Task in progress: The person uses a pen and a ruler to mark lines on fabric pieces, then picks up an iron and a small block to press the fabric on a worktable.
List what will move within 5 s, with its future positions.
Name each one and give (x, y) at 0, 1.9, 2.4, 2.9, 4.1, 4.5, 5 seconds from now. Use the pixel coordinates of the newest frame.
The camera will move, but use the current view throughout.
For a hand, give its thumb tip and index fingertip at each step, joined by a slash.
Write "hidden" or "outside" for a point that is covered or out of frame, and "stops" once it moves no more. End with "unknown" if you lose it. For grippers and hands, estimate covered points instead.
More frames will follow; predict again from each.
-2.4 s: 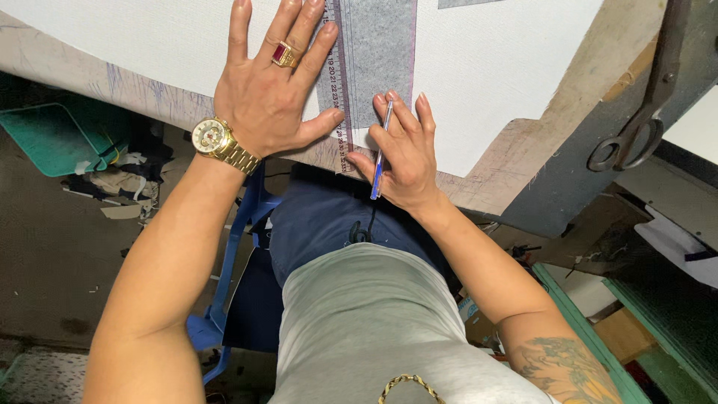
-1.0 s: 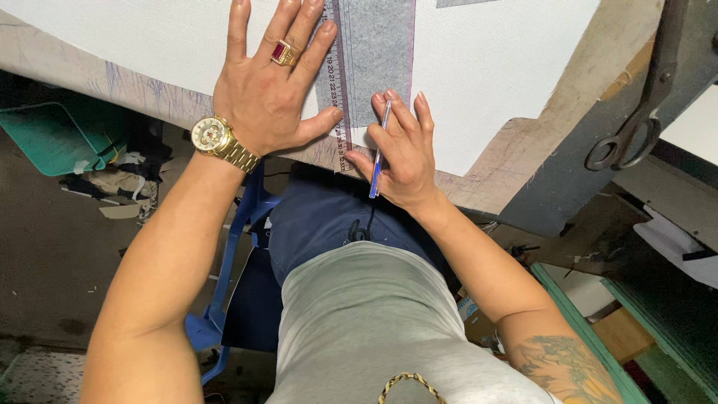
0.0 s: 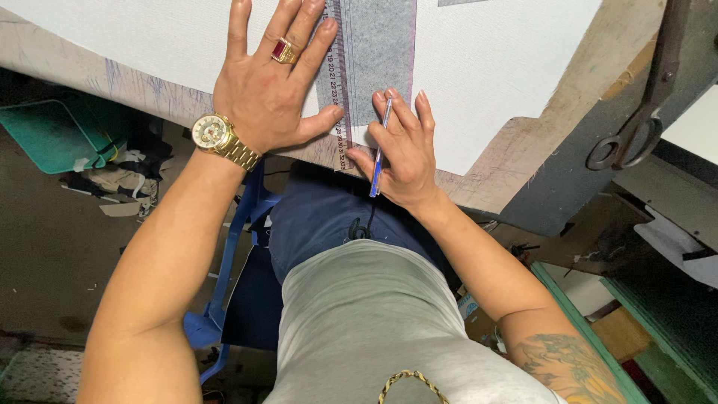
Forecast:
blue and clear pen: (380, 147) (408, 194) (505, 139) (509, 130) (521, 126) stops
clear purple ruler: (335, 83) (334, 110) hidden hidden (431, 4) (335, 104) (335, 104)
gray marked fabric piece: (374, 58) (374, 58) hidden hidden outside outside outside
right hand: (351, 148)/(371, 132) (386, 185)/(390, 190) (495, 130)/(511, 141) (492, 133)/(493, 144) outside unknown

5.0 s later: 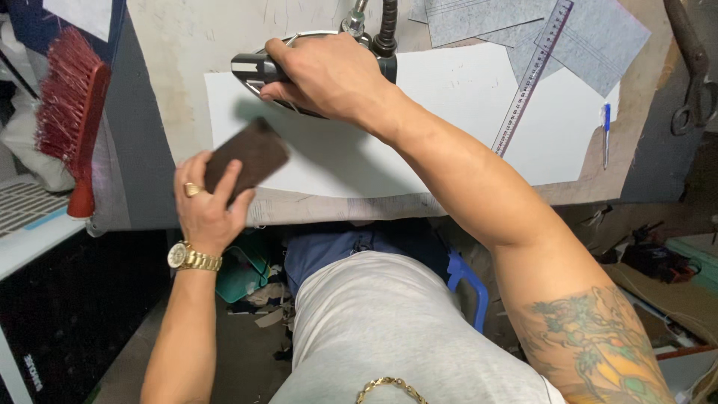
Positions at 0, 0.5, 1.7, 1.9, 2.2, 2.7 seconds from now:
steam iron with black handle: (320, 76) (435, 91) (403, 173) (404, 177) (405, 178) (444, 201)
brown wooden block: (243, 160) (317, 53) (276, 150) (276, 152) (276, 151) (311, 151)
left hand: (253, 185)/(238, 160) (318, 89)/(313, 47) (284, 152)/(277, 131) (284, 151)/(276, 131) (285, 150)/(279, 131) (295, 180)/(271, 157)
right hand: (261, 94)/(290, 59) (414, 88)/(426, 65) (365, 206)/(395, 179) (367, 211)/(397, 184) (367, 216)/(397, 188) (434, 227)/(440, 206)

